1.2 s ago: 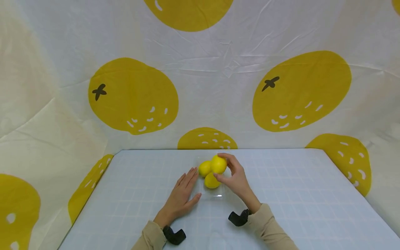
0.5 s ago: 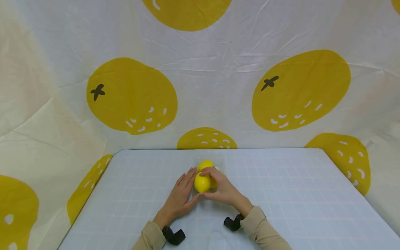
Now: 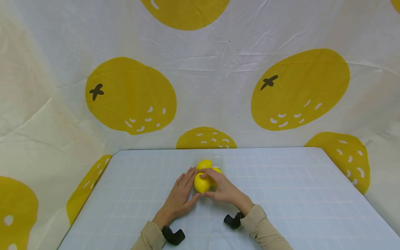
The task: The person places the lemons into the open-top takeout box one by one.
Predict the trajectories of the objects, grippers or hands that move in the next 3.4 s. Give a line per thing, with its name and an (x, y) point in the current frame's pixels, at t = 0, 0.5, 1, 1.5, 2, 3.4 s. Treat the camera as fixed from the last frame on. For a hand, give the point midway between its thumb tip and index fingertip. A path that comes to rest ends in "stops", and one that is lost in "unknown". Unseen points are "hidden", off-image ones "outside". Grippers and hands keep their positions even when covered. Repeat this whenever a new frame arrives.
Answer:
right hand: (201, 189) (202, 191) (202, 189) (208, 181) (212, 171) (207, 172)

